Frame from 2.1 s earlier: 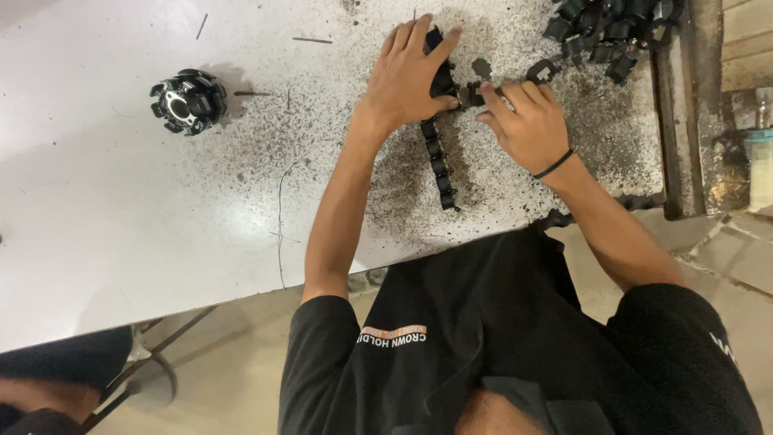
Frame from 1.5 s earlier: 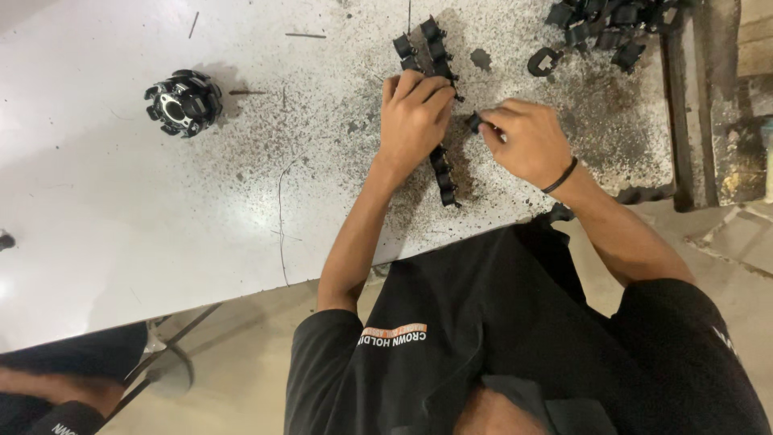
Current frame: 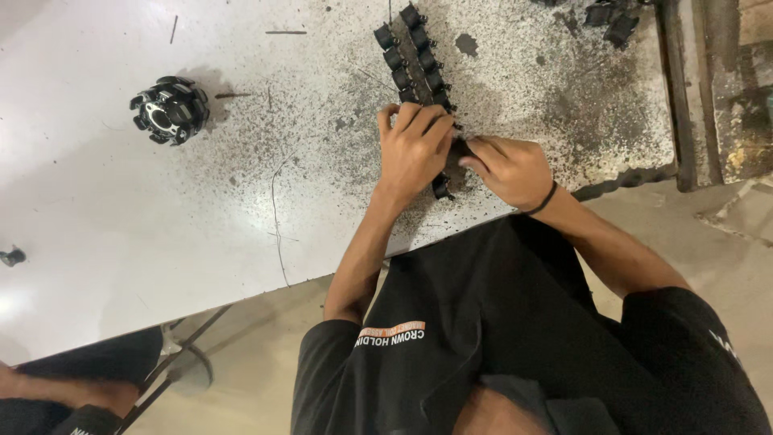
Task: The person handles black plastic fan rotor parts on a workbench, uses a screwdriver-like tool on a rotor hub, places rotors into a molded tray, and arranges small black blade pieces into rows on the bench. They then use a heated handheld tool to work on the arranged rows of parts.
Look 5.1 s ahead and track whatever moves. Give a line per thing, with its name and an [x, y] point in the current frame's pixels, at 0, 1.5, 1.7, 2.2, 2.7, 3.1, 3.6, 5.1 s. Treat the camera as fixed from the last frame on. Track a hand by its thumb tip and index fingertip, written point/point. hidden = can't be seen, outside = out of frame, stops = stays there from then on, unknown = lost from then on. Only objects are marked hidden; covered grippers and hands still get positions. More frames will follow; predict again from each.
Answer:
black plastic bobbin piece: hidden [527, 15] [506, 116] [467, 174] stops
black plastic bobbin piece: hidden hidden hidden hidden [520, 26] [467, 32] outside hidden
left hand: [450, 130]/[450, 121] [456, 166]/[457, 156] [456, 171]/[459, 159] [453, 167]/[457, 157] [415, 2]/outside [414, 18]/outside outside outside
right hand: [467, 165]/[472, 147] [529, 42]/[540, 34] [494, 131]/[507, 110] [488, 127]/[505, 132] [546, 10]/[536, 10] [479, 32]/[484, 36] outside [470, 20]/[482, 22]

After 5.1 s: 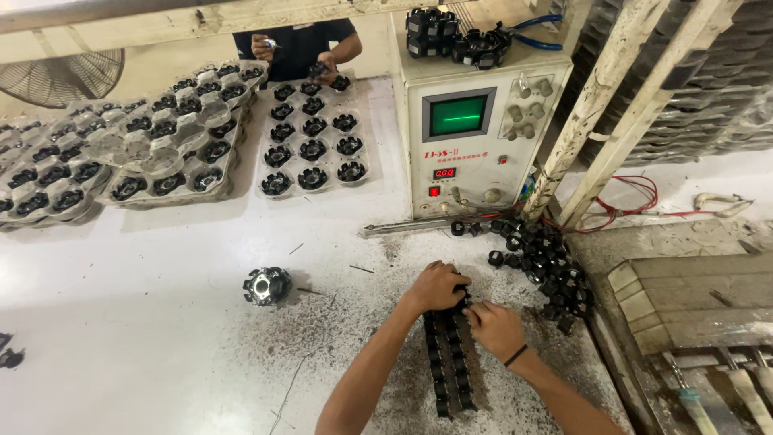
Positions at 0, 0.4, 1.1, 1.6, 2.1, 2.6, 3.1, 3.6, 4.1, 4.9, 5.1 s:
black plastic bobbin piece: hidden hidden hidden [515, 285] [492, 305] [490, 336] [472, 335] stops
black plastic bobbin piece: hidden hidden hidden hidden hidden hidden hidden hidden hidden [498, 363] [487, 386]
left hand: [460, 295]/[468, 283] [465, 312]/[471, 283] [460, 310]/[467, 284] [465, 319]/[469, 273] [462, 321]/[465, 274] [455, 337]/[460, 287] [459, 340]/[467, 283] [467, 358]/[475, 282] [471, 355]/[476, 284] [464, 368]/[467, 361] [467, 369]/[468, 363]
right hand: [468, 310]/[476, 313] [492, 261]/[489, 243] [473, 332]/[472, 318] [508, 305]/[507, 279] [497, 311]/[493, 294] [501, 358]/[489, 336] [537, 293]/[530, 274] [503, 357]/[500, 352] [500, 341]/[509, 336] [498, 381]/[495, 351] [483, 405]/[491, 389]

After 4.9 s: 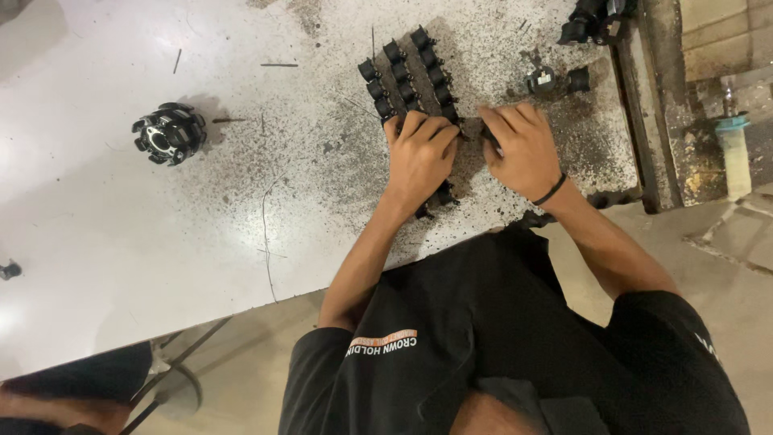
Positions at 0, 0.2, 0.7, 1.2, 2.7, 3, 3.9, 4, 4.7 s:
black plastic bobbin piece: [488, 130] [474, 159] [462, 157] stops
black plastic bobbin piece: [542, 81] [542, 81] [535, 91] [467, 171] stops
black plastic bobbin piece: hidden hidden hidden hidden [479, 48] [457, 22] [455, 26] [454, 30] hidden
black plastic bobbin piece: hidden hidden hidden hidden hidden hidden [494, 40] [498, 44] [456, 40]
left hand: [452, 140]/[454, 132] [455, 141]/[455, 134] [452, 147]/[457, 138] [456, 159]/[459, 155] [425, 36]/[429, 16] [405, 38]/[410, 12] [448, 31]/[458, 7] [447, 31]/[459, 10] [452, 51]/[466, 23]
right hand: [492, 143]/[486, 111] [475, 171]/[483, 154] [530, 101]/[528, 95] [501, 140]/[514, 138] [491, 51]/[488, 46] outside [495, 42]/[492, 27] [498, 50]/[501, 39] outside

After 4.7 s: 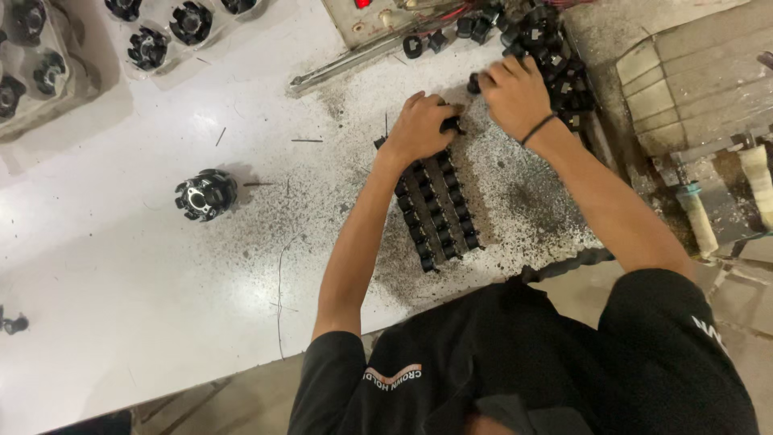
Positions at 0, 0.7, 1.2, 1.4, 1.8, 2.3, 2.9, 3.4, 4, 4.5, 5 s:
black plastic bobbin piece: [476, 83] [455, 134] hidden hidden hidden hidden hidden [460, 142] stops
black plastic bobbin piece: hidden [490, 91] [463, 159] stops
black plastic bobbin piece: hidden hidden hidden hidden hidden [512, 121] [478, 187] stops
black plastic bobbin piece: hidden hidden hidden hidden hidden hidden hidden [513, 138] [482, 208] stops
left hand: [448, 133]/[459, 112] [456, 150]/[459, 116] [457, 150]/[466, 109] [457, 148]/[466, 105] [464, 167]/[463, 108] [464, 176]/[468, 107] [462, 183]/[467, 116] [472, 194]/[470, 183] [472, 196]/[474, 192] [478, 215]/[478, 211] [477, 221]/[478, 216]
right hand: [495, 85]/[488, 76] [503, 95]/[494, 86] [472, 157]/[481, 158] [497, 87]/[519, 70] [481, 195]/[486, 187] [529, 121]/[518, 115] [499, 167]/[506, 163] [524, 150]/[524, 134] [489, 209]/[497, 203] [505, 229]/[509, 223] [567, 118]/[578, 103]

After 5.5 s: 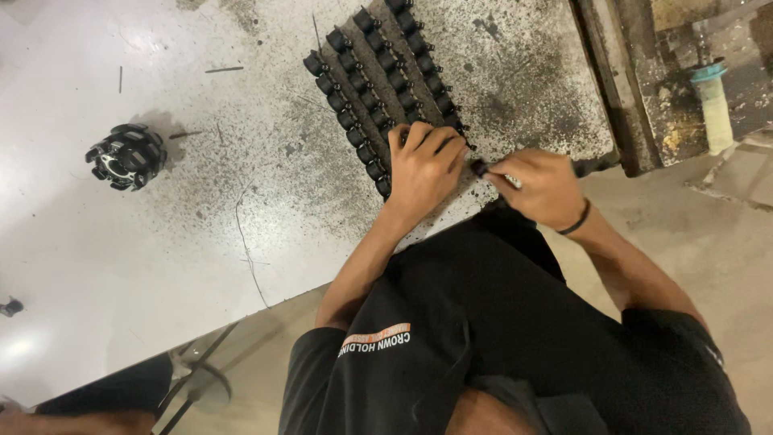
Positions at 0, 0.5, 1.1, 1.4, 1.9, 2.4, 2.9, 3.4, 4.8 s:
black plastic bobbin piece: [479, 168] [466, 159] stops
black plastic bobbin piece: hidden hidden hidden outside hidden hidden hidden hidden [436, 4]
black plastic bobbin piece: hidden hidden hidden hidden hidden [471, 15] [453, 47] stops
black plastic bobbin piece: hidden hidden hidden hidden hidden hidden outside [469, 58] hidden
left hand: [462, 150]/[460, 144] [459, 145]/[459, 138] outside outside outside [449, 5]/outside [446, 2]/outside [451, 30]/outside [460, 64]/[455, 33]
right hand: [487, 174]/[497, 169] outside outside outside outside [485, 18]/[490, 2] outside [472, 55]/[480, 58] [517, 25]/outside

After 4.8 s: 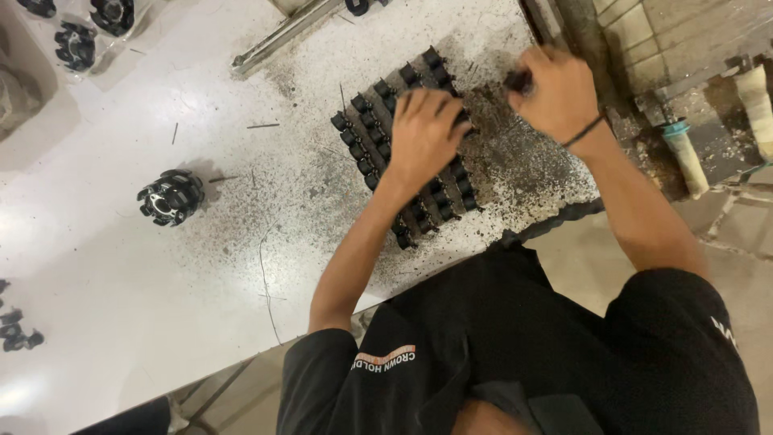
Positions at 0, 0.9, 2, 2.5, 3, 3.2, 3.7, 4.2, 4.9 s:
black plastic bobbin piece: [518, 81] hidden hidden [474, 142] stops
black plastic bobbin piece: hidden hidden [515, 161] [489, 172] stops
black plastic bobbin piece: hidden hidden hidden hidden hidden [517, 176] [504, 188] [507, 181] [507, 181]
left hand: [463, 124]/[458, 99] [467, 150]/[469, 140] [477, 172]/[479, 161] [475, 169]/[481, 161] [485, 183]/[488, 174] [485, 183]/[485, 178] [491, 178]/[491, 173] outside [471, 416]/outside

